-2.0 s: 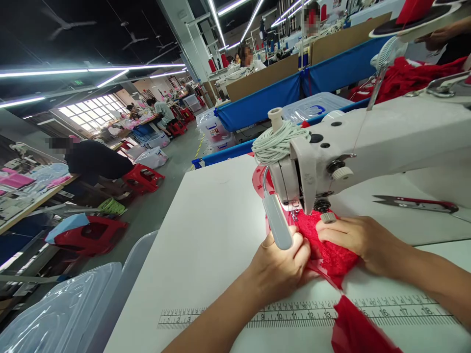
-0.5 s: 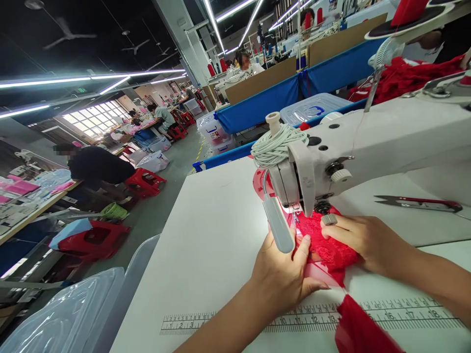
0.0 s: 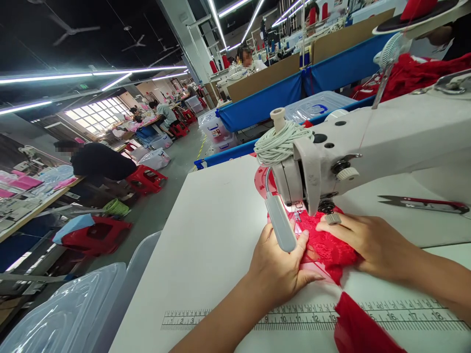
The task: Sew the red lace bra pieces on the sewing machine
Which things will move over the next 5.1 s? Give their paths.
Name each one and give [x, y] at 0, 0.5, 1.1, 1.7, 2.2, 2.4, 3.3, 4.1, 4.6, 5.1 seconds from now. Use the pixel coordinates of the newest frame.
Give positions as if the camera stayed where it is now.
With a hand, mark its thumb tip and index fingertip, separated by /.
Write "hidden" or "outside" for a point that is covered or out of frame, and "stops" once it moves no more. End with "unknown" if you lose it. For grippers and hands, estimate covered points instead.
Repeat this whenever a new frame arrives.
red lace bra piece: [330, 249] [330, 251] [331, 250] [331, 249] [326, 247] [328, 247] [327, 246] [324, 239] [324, 235] [320, 232]
left hand: [327, 283]/[304, 232] [330, 275]/[308, 235] [349, 311]/[310, 240] [338, 297]/[306, 235] [322, 268]/[305, 235] [311, 258]/[305, 236] [293, 250]/[298, 255] [295, 236]/[285, 249] [309, 244]/[301, 242] [300, 232]/[289, 239]
right hand: [333, 244]/[328, 242] [346, 237]/[331, 247] [349, 236]/[334, 245] [339, 237]/[325, 237] [348, 235]/[327, 240] [351, 233]/[326, 237] [362, 241]/[342, 244] [343, 233]/[331, 225] [340, 230]/[326, 233] [340, 223]/[331, 224]

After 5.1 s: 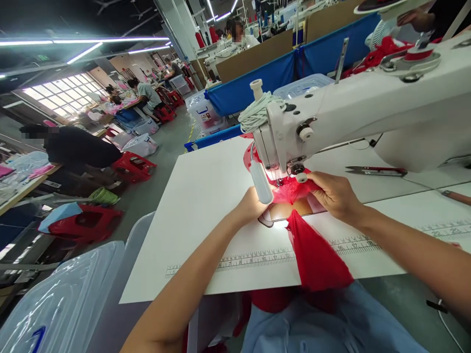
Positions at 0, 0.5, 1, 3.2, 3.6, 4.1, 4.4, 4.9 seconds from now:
red lace bra piece: [293, 193] [294, 191] [294, 195] [298, 206] stops
right hand: [308, 184]/[302, 187] [306, 182]/[302, 187] [309, 188]/[302, 192] [329, 200]/[305, 204] [328, 200]/[305, 202] stops

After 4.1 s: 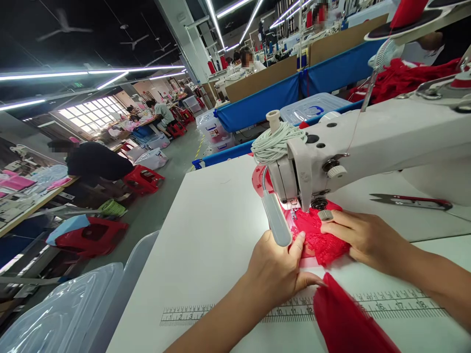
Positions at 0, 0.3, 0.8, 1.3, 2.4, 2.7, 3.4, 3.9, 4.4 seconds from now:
left hand: [332, 290]/[300, 235] [327, 283]/[298, 234] [328, 285]/[299, 235] [321, 282]/[299, 239] [328, 288]/[301, 241] [327, 291]/[300, 241] [321, 281]/[300, 233] [323, 274]/[301, 234] [331, 287]/[302, 242]
right hand: [357, 235]/[328, 237] [354, 234]/[327, 237] [353, 233]/[326, 236] [349, 236]/[323, 240] [356, 235]/[329, 239] [354, 233]/[329, 238] [347, 231]/[325, 236] unknown

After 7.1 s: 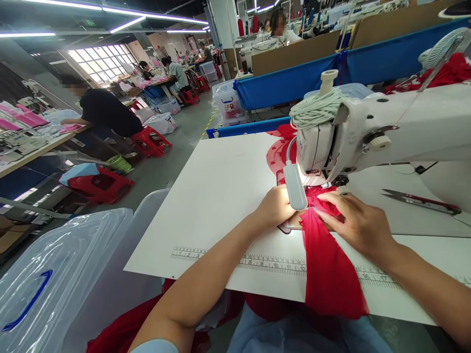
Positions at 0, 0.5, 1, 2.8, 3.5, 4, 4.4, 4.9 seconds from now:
red lace bra piece: [318, 218] [318, 215] [304, 211] [314, 217] [321, 215] [315, 216] [316, 212] [318, 211]
right hand: [326, 205]/[320, 198] [325, 215]/[327, 221] [369, 286]/[339, 286] [347, 278]/[333, 279] [325, 210]/[316, 216] [329, 213]/[320, 208] [340, 215]/[329, 219] [345, 212]/[338, 223]

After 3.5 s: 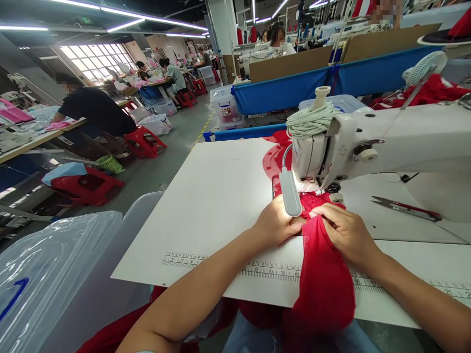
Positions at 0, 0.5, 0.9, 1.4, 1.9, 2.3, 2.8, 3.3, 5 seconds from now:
red lace bra piece: [315, 221] [310, 222] [311, 218] [312, 217] [312, 217] [310, 215] [308, 227] [307, 229] [312, 237]
left hand: [302, 218]/[301, 222] [305, 219]/[302, 221] [301, 226]/[296, 230] [328, 256]/[305, 225] [324, 253]/[305, 224] [316, 248]/[302, 222] [321, 249]/[301, 216] [322, 252]/[304, 216] [297, 206]/[300, 213]
right hand: [319, 217]/[311, 221] [323, 219]/[315, 214] [333, 221]/[323, 224] [338, 219]/[331, 229] [337, 218]/[330, 228] [334, 214]/[331, 227] [320, 216]/[312, 217] [332, 218]/[316, 219] [308, 208]/[304, 213]

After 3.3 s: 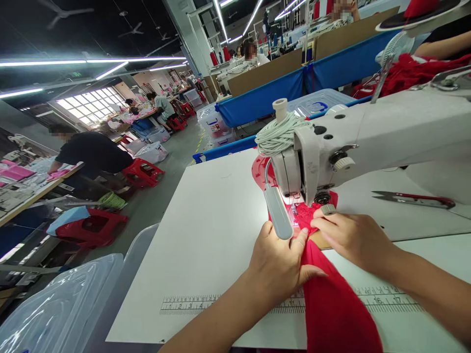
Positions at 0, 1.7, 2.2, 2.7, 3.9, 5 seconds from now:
red lace bra piece: [311, 245] [318, 253] [310, 240] [316, 254] [319, 255] [320, 256]
left hand: [331, 275]/[305, 229] [294, 221]/[300, 228] [297, 217]/[300, 222] [301, 229]/[300, 228] [334, 274]/[300, 228] [338, 271]/[304, 226]
right hand: [335, 227]/[319, 231] [307, 220]/[305, 224] [302, 222]/[307, 218] [322, 220]/[316, 227] [330, 222]/[320, 225] [322, 225]/[310, 228]

